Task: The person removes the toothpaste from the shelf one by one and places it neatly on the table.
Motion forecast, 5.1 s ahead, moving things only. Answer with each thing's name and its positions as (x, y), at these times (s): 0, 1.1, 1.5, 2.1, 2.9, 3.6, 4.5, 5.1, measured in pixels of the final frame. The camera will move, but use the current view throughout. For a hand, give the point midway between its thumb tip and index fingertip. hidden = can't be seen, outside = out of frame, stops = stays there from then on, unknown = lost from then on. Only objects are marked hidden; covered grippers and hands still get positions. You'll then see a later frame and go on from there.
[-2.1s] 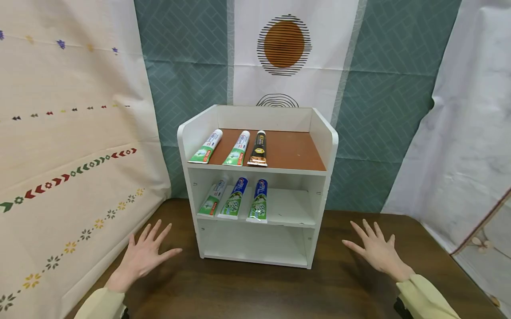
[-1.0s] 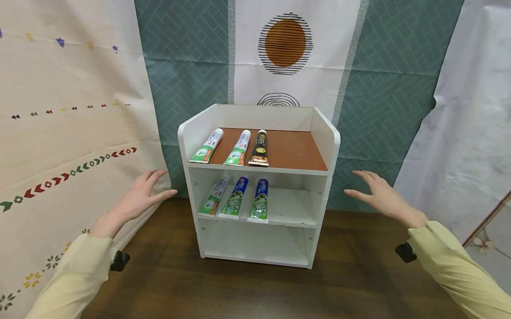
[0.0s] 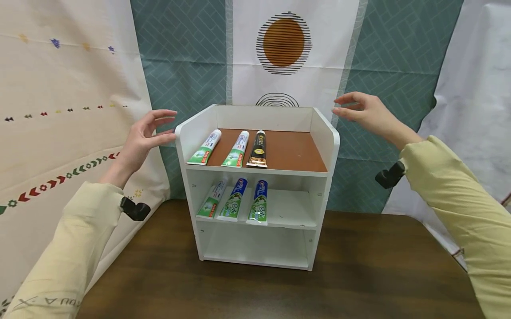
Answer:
black and gold toothpaste tube: (258, 149) (258, 149) (258, 149) (257, 149) (256, 149) (267, 139) (331, 114) (359, 141)
left hand: (171, 125) (186, 131) stops
right hand: (335, 106) (268, 119) (261, 136) (255, 147) (253, 145) (263, 134) (331, 108) (360, 138)

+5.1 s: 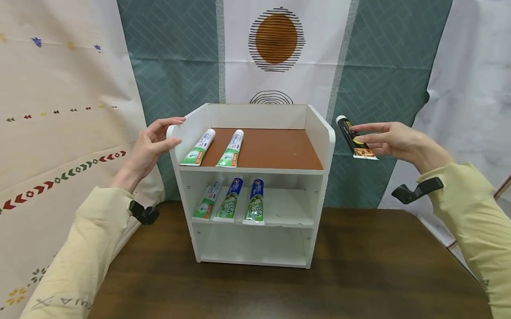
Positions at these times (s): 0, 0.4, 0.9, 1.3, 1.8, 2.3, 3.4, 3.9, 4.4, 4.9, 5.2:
black and gold toothpaste tube: (354, 138) (355, 179) (355, 216) (353, 237) (352, 246) (353, 250) stops
right hand: (355, 135) (353, 176) (351, 215) (349, 236) (350, 246) (351, 250) (344, 158) (329, 107) (291, 95) (259, 119) (245, 132)

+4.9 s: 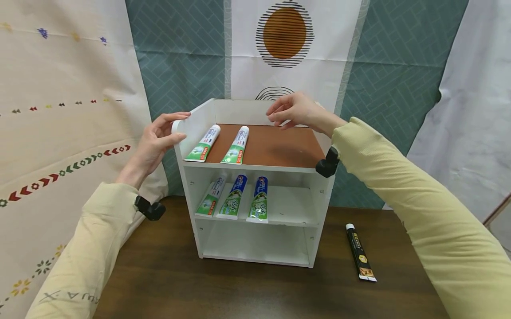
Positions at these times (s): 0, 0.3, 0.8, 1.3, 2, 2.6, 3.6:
white and green toothpaste tube: (238, 145) (238, 145) (236, 146) (234, 144) (238, 140) (261, 126) (347, 113)
right hand: (266, 116) (251, 129) (234, 142) (227, 145) (234, 138) (257, 123) (347, 111)

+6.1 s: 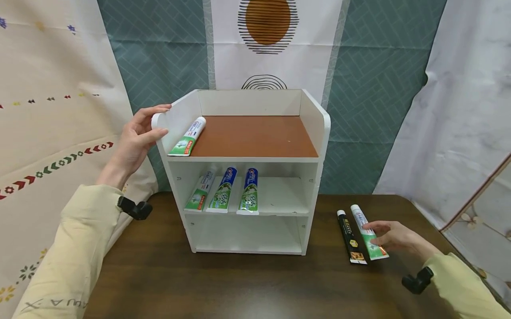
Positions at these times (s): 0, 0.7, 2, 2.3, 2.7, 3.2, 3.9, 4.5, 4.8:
right hand: (365, 236) (362, 241) (354, 183) (347, 146) (331, 105) (290, 79) (223, 117) (191, 137) (181, 139)

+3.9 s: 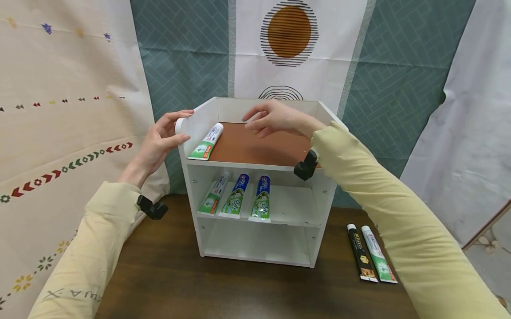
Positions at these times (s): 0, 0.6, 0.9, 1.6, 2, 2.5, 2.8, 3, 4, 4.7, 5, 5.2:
white and green toothpaste tube: (207, 142) (207, 142) (205, 143) (200, 142) (204, 140) (231, 131) (258, 119) (273, 112) (367, 116) (384, 179) (384, 205) (384, 219)
right hand: (243, 124) (210, 141) (201, 143) (198, 142) (200, 142) (230, 134) (257, 120) (272, 113) (368, 118) (384, 187) (383, 212) (385, 227)

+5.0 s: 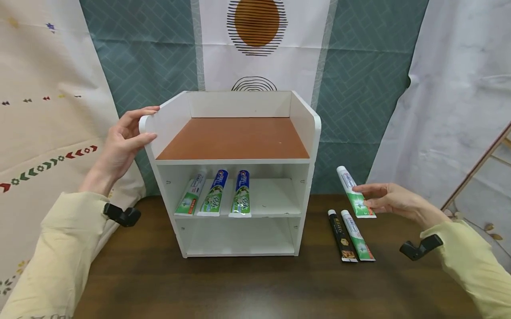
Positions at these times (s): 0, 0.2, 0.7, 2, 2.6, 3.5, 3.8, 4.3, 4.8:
white and green toothpaste tube: (354, 192) (355, 205) (366, 223) (370, 232) (365, 233) stops
right hand: (356, 198) (359, 212) (368, 230) (374, 241) (370, 229) (313, 217) (300, 220) (268, 211) (245, 199)

